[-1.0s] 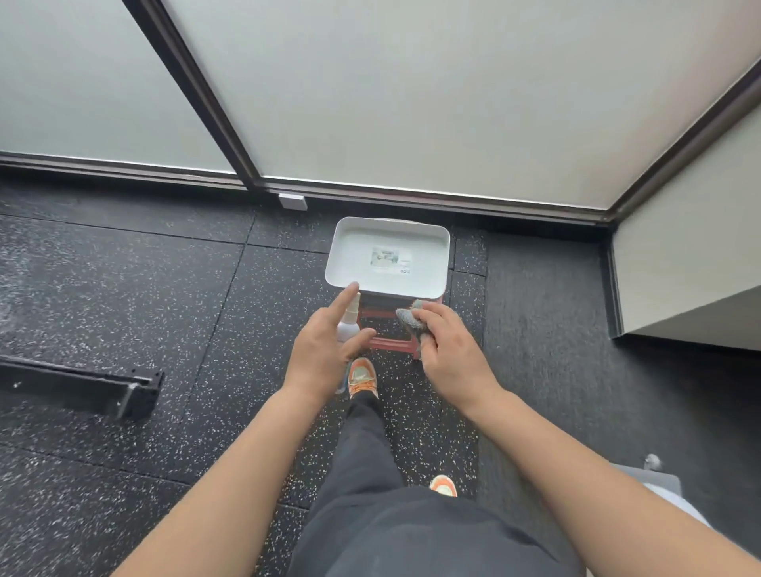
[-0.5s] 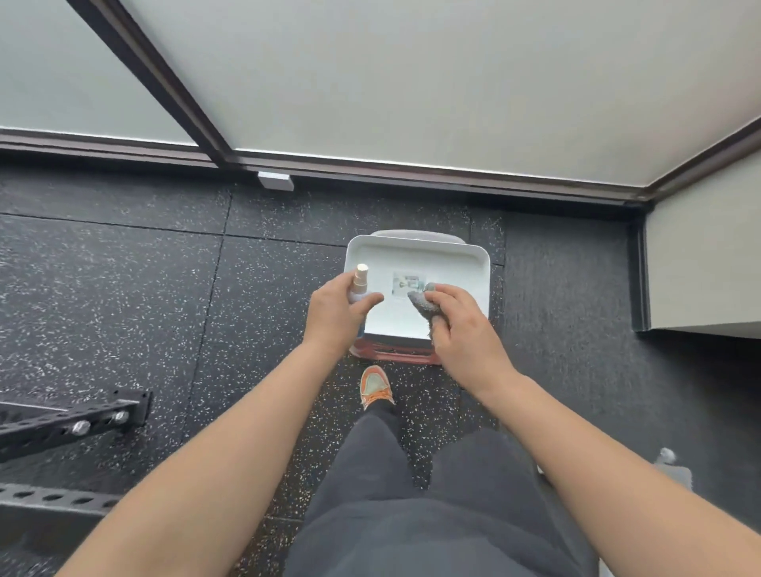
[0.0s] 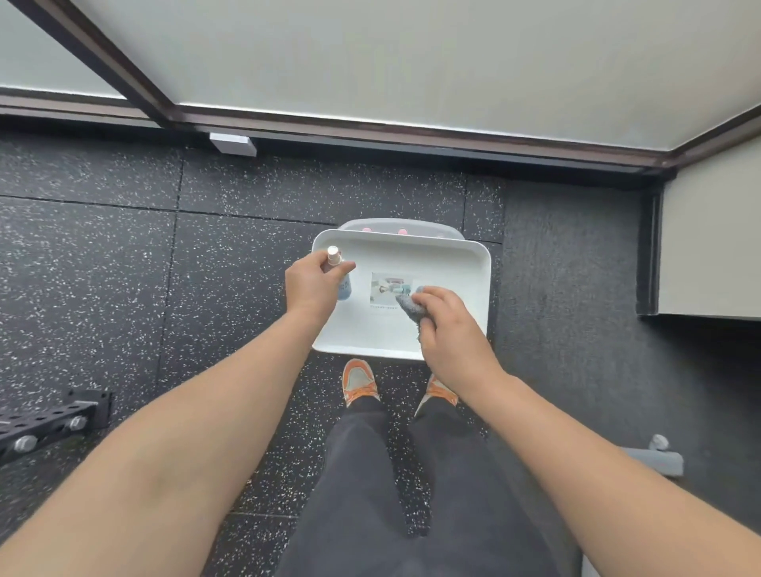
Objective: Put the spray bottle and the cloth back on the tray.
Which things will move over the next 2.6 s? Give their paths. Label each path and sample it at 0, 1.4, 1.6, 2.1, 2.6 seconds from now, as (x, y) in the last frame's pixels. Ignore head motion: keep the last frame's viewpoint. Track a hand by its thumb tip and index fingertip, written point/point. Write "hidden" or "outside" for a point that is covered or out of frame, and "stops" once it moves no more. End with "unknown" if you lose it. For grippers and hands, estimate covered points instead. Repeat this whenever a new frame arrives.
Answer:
small spray bottle: (339, 274) (319, 256) stops
gray cloth: (411, 306) (386, 324) (376, 322) (362, 344) (375, 335)
left hand: (352, 262)/(343, 269) (375, 311)/(381, 300) (363, 311)/(370, 308) (345, 324)/(364, 300) (352, 294)/(351, 301)
right hand: (428, 320)/(415, 298) (406, 312)/(396, 310) (386, 344)/(385, 322) (401, 347)/(374, 325) (380, 342)/(408, 315)

